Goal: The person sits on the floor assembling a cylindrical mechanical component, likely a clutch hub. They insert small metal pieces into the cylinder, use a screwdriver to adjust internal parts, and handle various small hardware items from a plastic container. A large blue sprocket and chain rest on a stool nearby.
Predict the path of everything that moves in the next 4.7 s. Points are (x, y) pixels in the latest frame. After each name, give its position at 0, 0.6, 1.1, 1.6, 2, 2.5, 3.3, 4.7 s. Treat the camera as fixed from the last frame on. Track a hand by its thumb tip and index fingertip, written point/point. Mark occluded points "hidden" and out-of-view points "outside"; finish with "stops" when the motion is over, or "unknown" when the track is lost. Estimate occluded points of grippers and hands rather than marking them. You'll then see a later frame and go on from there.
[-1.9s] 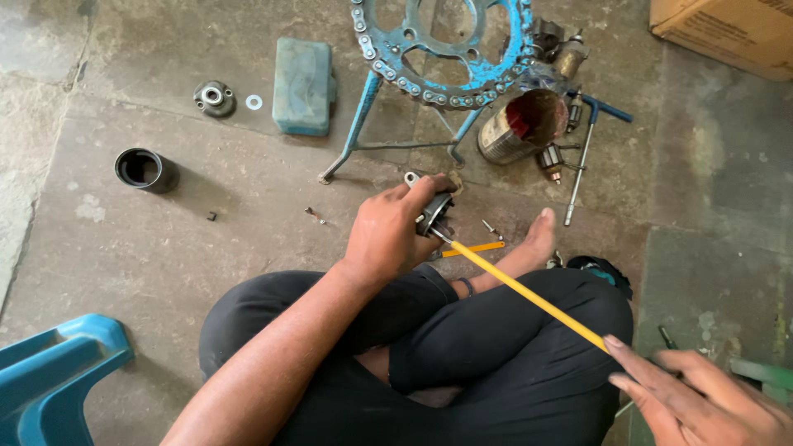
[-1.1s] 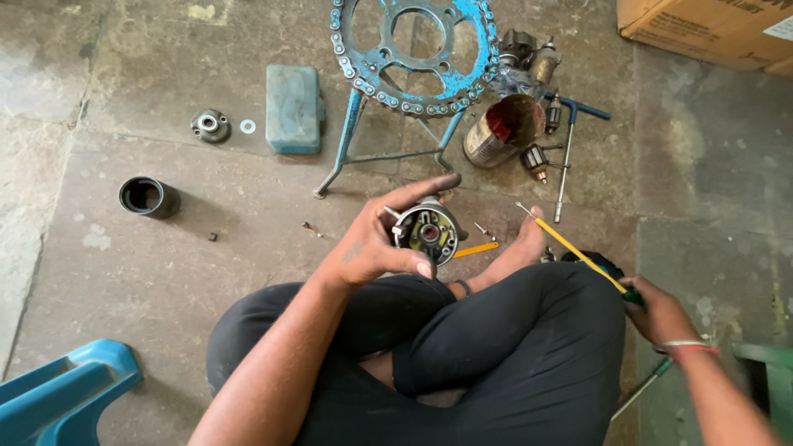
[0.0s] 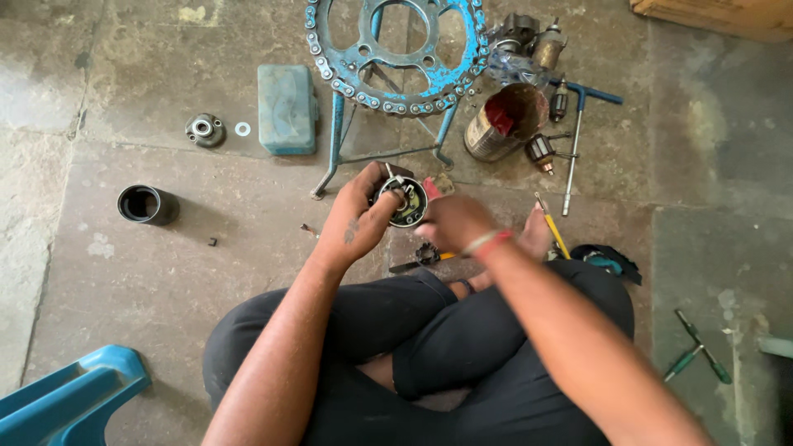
round metal motor end housing: (404, 202) (414, 203) (424, 218) (421, 219) (435, 229) (438, 229) (413, 218) (419, 263)
left hand: (393, 194)/(398, 182) (413, 201)/(408, 165) (420, 213)/(418, 173) (411, 212)/(412, 190) (417, 237)/(417, 214) (421, 231)/(432, 213) (391, 207)/(402, 182) (406, 264)/(404, 223)
right hand: (421, 235)/(427, 224) (393, 209)/(394, 191) (448, 176)/(445, 172) (446, 187)/(445, 183) (456, 196)/(444, 194) (447, 197)/(441, 191) (444, 206)/(433, 181) (439, 302)/(439, 223)

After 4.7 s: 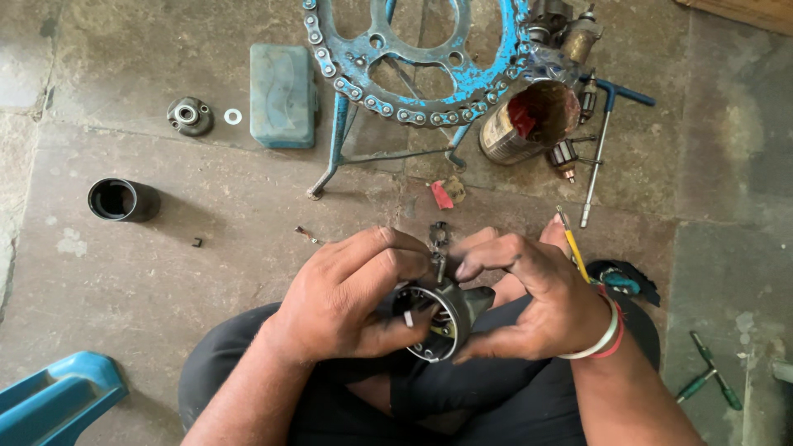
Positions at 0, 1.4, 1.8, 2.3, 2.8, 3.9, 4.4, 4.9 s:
round metal motor end housing: (439, 318) (470, 377) (478, 389) (477, 391) (470, 388) (314, 226) (305, 217) (373, 262)
left hand: (423, 317)/(424, 273) (451, 381)/(439, 343) (452, 395)/(440, 367) (445, 396)/(439, 387) (441, 392)/(443, 374) (298, 209)/(305, 187) (285, 202)/(278, 185) (363, 252)/(344, 222)
right hand: (457, 362)/(466, 271) (478, 407)/(484, 329) (517, 412)/(488, 355) (515, 401)/(497, 373) (518, 382)/(500, 357) (548, 155)/(566, 132) (489, 94)/(491, 90) (468, 86)/(468, 84)

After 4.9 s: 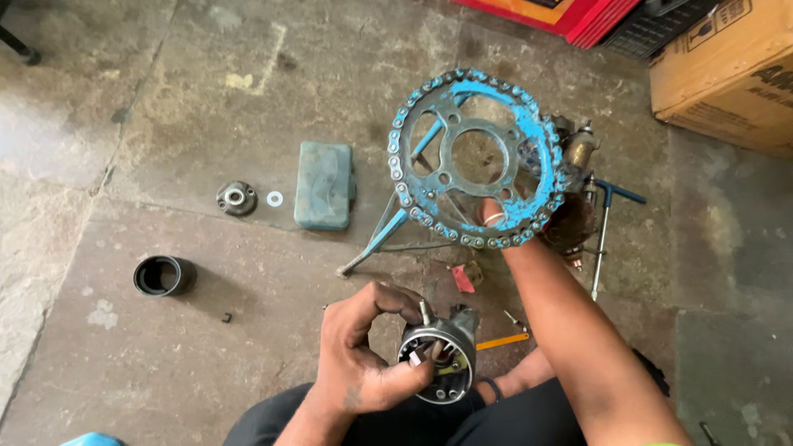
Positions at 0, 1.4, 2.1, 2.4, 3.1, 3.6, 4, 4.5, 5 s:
round metal motor end housing: (440, 359) (478, 383) (480, 398) (477, 385) (457, 349) (465, 342) stops
left hand: (430, 349)/(412, 320) (473, 383)/(466, 355) (479, 396)/(479, 364) (473, 383)/(473, 347) (449, 348)/(445, 314) (460, 343)/(459, 312) stops
right hand: (485, 175)/(484, 173) (509, 354)/(490, 339) (499, 369)/(494, 354) (501, 361)/(490, 340) (506, 237)/(512, 223) (486, 195)/(497, 182) (481, 190)/(508, 175) (489, 190)/(503, 183) (511, 180)/(497, 177)

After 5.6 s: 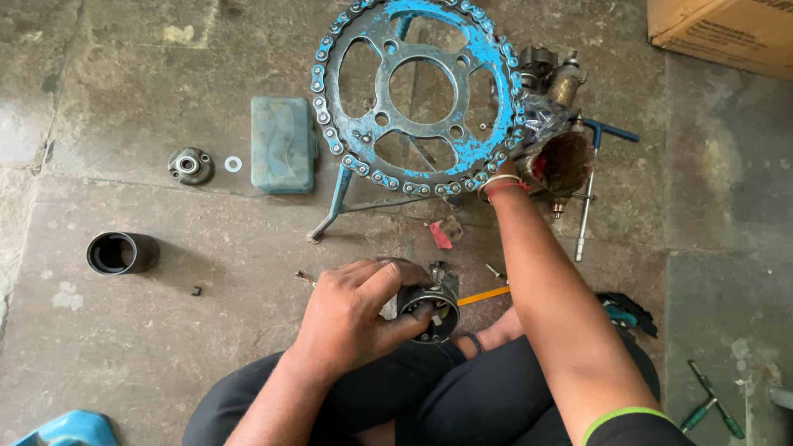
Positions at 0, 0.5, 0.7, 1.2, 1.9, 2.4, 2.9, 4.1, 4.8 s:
round metal motor end housing: (430, 312) (434, 319) (444, 335) (460, 357) (457, 363) (457, 359) (451, 356) (448, 354) (394, 332)
small metal washer: hidden hidden hidden (481, 312) (471, 324) (467, 315) (460, 315) hidden hidden
left hand: (426, 312)/(421, 280) (429, 323)/(425, 288) (435, 344)/(434, 319) (445, 368)/(438, 340) (450, 368)/(446, 343) (449, 366)/(442, 337) (446, 355)/(431, 327) (439, 354)/(439, 319) (384, 317)/(368, 277)
right hand: (472, 157)/(476, 155) (471, 177)/(474, 161) (483, 207)/(482, 201) (489, 316)/(484, 300) (478, 321)/(472, 316) (472, 312)/(469, 302) (467, 320)/(472, 303) (542, 210)/(532, 193) (468, 177)/(476, 150)

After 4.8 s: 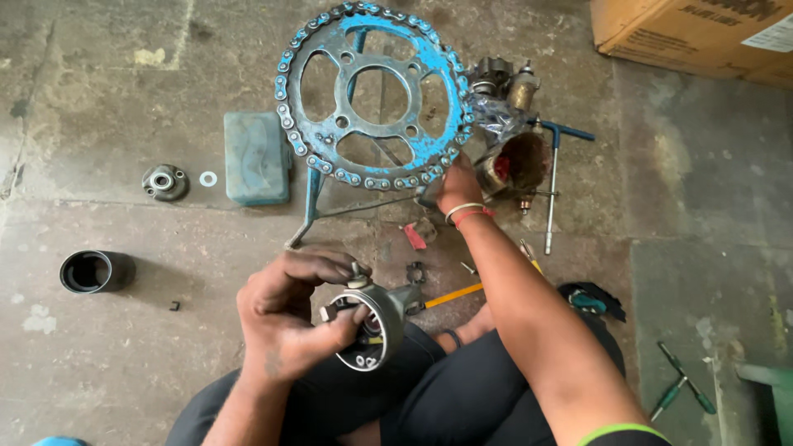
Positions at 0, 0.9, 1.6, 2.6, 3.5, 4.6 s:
round metal motor end housing: (368, 327) (405, 315) (413, 329) (419, 345) stops
small metal nut: hidden hidden (413, 281) (422, 296) (428, 306) hidden
left hand: (358, 313)/(340, 276) (392, 317)/(396, 279) (406, 323)/(406, 293) (416, 342)/(422, 309) stops
right hand: (441, 181)/(446, 154) (443, 203)/(445, 202) (424, 285)/(408, 272) (430, 297)/(419, 291) (436, 306)/(425, 299) (446, 269)/(422, 256)

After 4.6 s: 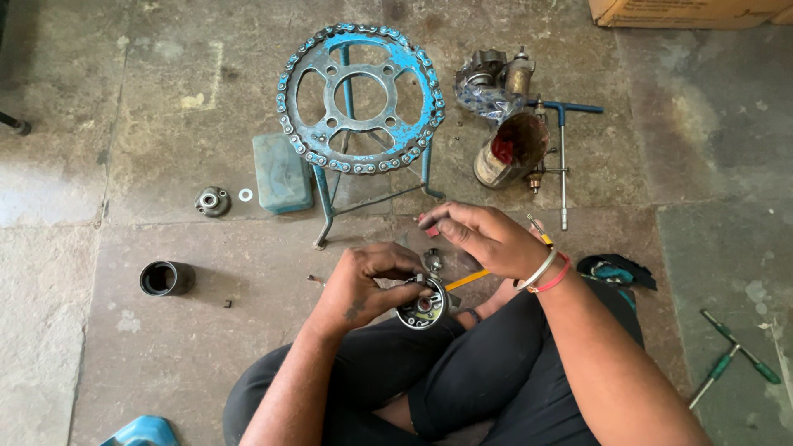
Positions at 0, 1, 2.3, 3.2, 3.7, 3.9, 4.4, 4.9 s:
round metal motor end housing: (423, 302) (423, 304) (416, 306) (370, 308) (393, 309) (412, 315) (364, 252) (358, 226)
left hand: (424, 294)/(422, 272) (425, 297)/(421, 274) (417, 294)/(411, 278) (369, 293)/(366, 282) (386, 297)/(397, 263) (410, 307)/(429, 273) (389, 262)/(346, 227) (385, 247)/(361, 220)
right hand: (439, 230)/(419, 223) (437, 256)/(422, 234) (424, 268)/(438, 267) (398, 271)/(410, 286) (412, 280)/(415, 272) (432, 288)/(434, 281) (401, 243)/(397, 230) (395, 237)/(393, 219)

